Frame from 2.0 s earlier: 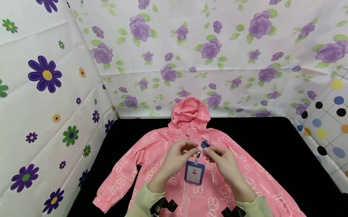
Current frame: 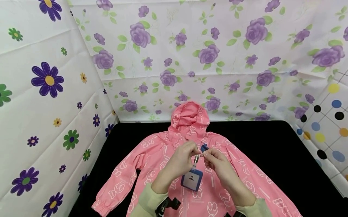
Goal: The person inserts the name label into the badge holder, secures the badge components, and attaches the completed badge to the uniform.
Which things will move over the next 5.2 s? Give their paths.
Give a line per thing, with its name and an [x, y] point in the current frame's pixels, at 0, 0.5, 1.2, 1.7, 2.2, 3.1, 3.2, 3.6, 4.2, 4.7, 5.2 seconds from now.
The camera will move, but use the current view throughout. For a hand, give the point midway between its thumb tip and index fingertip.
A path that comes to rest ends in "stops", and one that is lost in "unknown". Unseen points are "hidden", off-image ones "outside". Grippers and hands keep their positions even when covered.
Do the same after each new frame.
blue badge holder with metal clip: [191, 178] [195, 177] [190, 181] [180, 178] [171, 175] [170, 175] [170, 175] [170, 173] stops
left hand: [192, 153] [194, 149] [188, 151] [177, 148] [168, 145] [168, 147] stops
right hand: [202, 154] [201, 151] [194, 154] [188, 149] [178, 145] [174, 145] stops

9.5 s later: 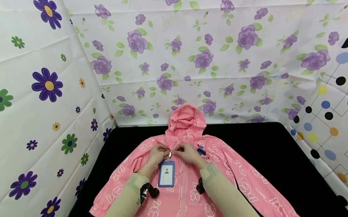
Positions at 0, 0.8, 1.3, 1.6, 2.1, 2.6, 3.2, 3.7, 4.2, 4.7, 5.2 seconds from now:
blue badge holder with metal clip: [166, 174] [169, 172] [171, 171] stops

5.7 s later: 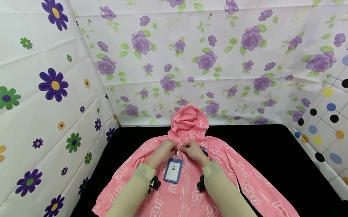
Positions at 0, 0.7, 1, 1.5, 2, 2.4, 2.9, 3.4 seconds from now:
left hand: [174, 149] [168, 144] [165, 148] [164, 150] stops
right hand: [178, 147] [199, 145] [216, 150] [229, 152] [229, 154] [228, 154] [226, 153] unknown

